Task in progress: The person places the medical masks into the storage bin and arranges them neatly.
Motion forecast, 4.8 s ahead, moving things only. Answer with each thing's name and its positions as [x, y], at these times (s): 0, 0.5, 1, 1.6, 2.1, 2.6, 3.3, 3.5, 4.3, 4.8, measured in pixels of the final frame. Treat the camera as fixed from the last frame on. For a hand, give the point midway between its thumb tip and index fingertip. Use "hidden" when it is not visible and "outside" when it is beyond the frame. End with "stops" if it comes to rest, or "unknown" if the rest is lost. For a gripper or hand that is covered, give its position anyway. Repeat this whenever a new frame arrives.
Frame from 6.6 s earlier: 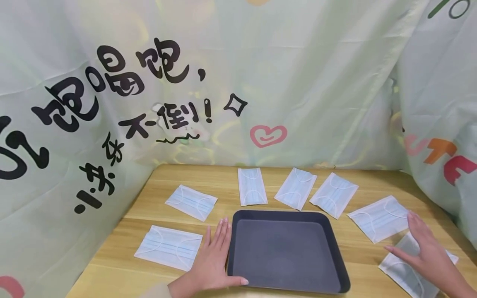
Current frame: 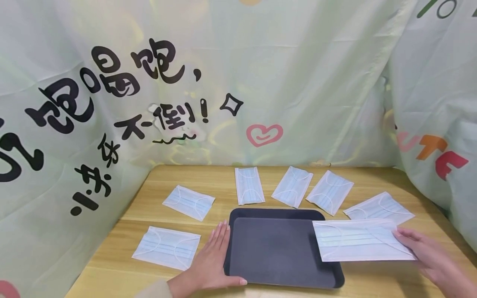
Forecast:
light blue medical mask: hidden hidden [318, 242] [294, 236] [285, 237] [282, 243] [280, 249] stops

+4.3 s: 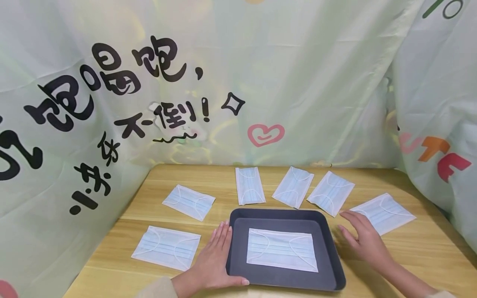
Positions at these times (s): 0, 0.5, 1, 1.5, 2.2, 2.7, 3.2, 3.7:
light blue medical mask: [382, 214] [382, 214] [380, 215] [380, 217] [381, 223] [380, 226] [381, 230] [375, 232]
right hand: [344, 220] [357, 226] [365, 234] [367, 241] [369, 248] [367, 253] [365, 252] [388, 218]

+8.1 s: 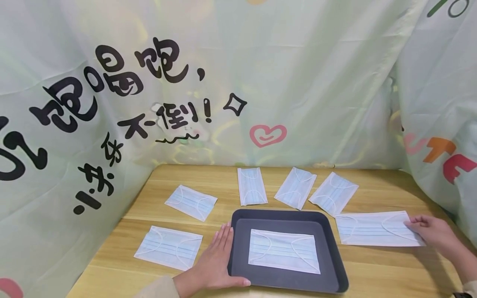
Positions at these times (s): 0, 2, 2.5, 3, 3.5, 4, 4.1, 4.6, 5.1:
light blue medical mask: hidden hidden hidden [308, 238] [292, 240] [285, 245] [284, 245] [282, 249] [284, 251]

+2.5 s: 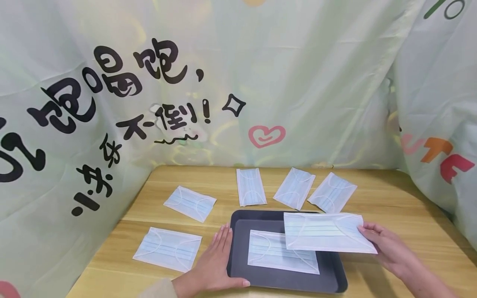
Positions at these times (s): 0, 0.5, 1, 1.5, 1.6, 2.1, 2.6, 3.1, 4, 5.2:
light blue medical mask: hidden [308, 238] [291, 241] [284, 246] [284, 246] [281, 250] stops

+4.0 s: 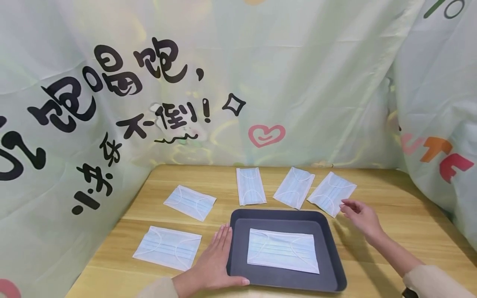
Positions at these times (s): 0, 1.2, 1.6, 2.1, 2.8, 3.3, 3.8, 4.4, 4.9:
light blue medical mask: [332, 194] [332, 194] [338, 198] [342, 200] [350, 205] [354, 209] [358, 215] stops
right hand: [347, 206] [342, 212] [346, 216] [349, 218] [355, 223] [360, 229] [363, 233] [369, 216] [384, 204]

